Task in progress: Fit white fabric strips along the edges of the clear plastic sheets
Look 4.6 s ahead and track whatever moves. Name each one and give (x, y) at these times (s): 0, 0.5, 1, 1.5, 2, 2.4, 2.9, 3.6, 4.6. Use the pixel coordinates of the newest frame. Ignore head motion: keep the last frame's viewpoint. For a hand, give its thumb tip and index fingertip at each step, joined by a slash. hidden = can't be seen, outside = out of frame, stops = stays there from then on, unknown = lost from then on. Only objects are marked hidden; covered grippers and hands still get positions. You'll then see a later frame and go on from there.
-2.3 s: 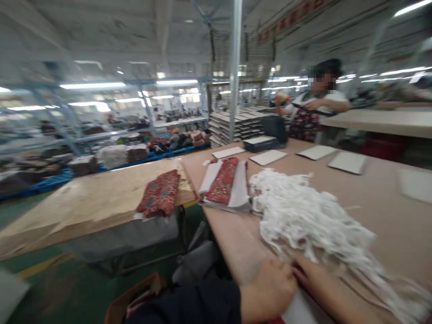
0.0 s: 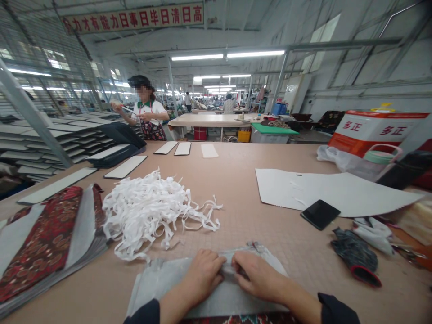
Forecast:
grey-backed patterned sheet: (219, 290) (214, 280) (210, 272) (210, 272) (210, 272) (210, 272) (210, 272) (210, 272) (195, 286)
white fabric strip: hidden hidden (204, 206) (240, 207) (254, 204) (244, 213) (227, 241) (206, 272) (207, 263)
left hand: (218, 277)/(224, 265) (151, 260)/(158, 261) (178, 223)/(182, 207) (176, 218)/(175, 211) (223, 218)/(224, 219) (230, 213)/(233, 196) (209, 251)/(207, 257) (154, 279)/(156, 283) (154, 278)/(161, 275)
right hand: (241, 274)/(236, 269) (251, 246)/(245, 244) (219, 202)/(217, 203) (288, 192)/(285, 197) (297, 169)/(293, 171) (272, 193)/(266, 192) (252, 233)/(252, 236) (254, 266)/(251, 266) (252, 256)/(250, 259)

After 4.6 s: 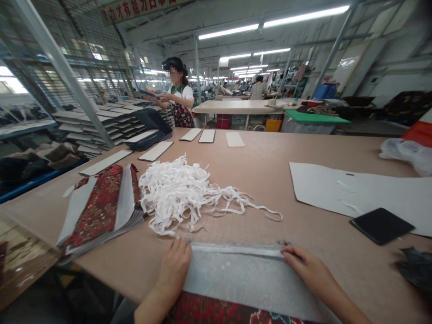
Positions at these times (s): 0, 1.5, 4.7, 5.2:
grey-backed patterned sheet: (236, 277) (282, 275) hidden hidden
white fabric strip: (235, 250) (256, 250) hidden hidden
left hand: (185, 253)/(191, 251) (236, 260)/(247, 251) unknown
right hand: (286, 255)/(282, 256) (306, 257)/(300, 253) unknown

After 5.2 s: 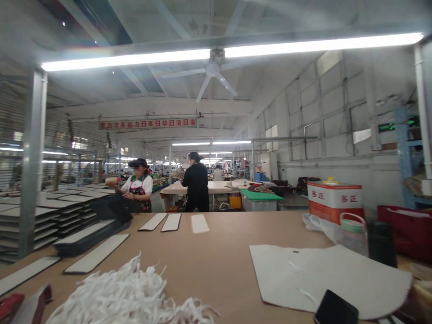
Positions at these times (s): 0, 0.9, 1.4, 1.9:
right hand: (303, 302)/(294, 279) outside outside outside

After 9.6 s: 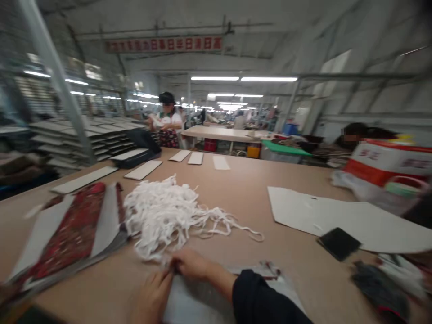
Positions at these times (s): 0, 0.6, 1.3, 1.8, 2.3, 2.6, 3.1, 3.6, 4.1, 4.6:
grey-backed patterned sheet: (206, 297) (200, 313) (200, 310) (198, 308) (199, 311) (203, 306) (229, 307) outside stops
left hand: (167, 287)/(171, 280) (162, 294)/(171, 284) (165, 293)/(171, 280) (164, 291)/(172, 278) (168, 285)/(175, 278) (166, 284)/(174, 278) (198, 284)/(203, 281) outside (226, 291)/(229, 283) (232, 296)/(230, 284)
right hand: (172, 273)/(168, 276) (174, 272)/(167, 279) (172, 271)/(169, 275) (173, 269)/(170, 272) (176, 270)/(170, 272) (231, 288)/(226, 290) (266, 299)/(255, 295) (251, 282)/(245, 280) (249, 282)/(245, 282) (249, 288)/(243, 289)

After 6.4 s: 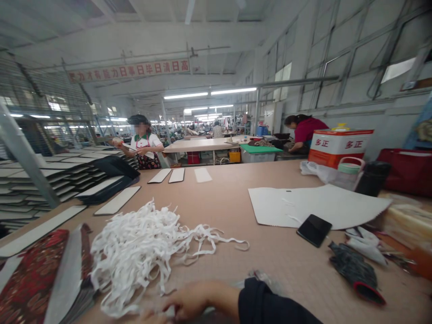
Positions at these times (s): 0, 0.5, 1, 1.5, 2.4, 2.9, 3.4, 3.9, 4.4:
white fabric strip: (233, 240) (227, 241) (244, 230) (254, 238) (208, 287) (194, 317) (197, 314) stops
right hand: (184, 308)/(173, 308) (248, 246)/(248, 248) (302, 198)/(304, 201) (281, 185)/(282, 186) (229, 292)/(227, 295) (237, 298)/(236, 305) stops

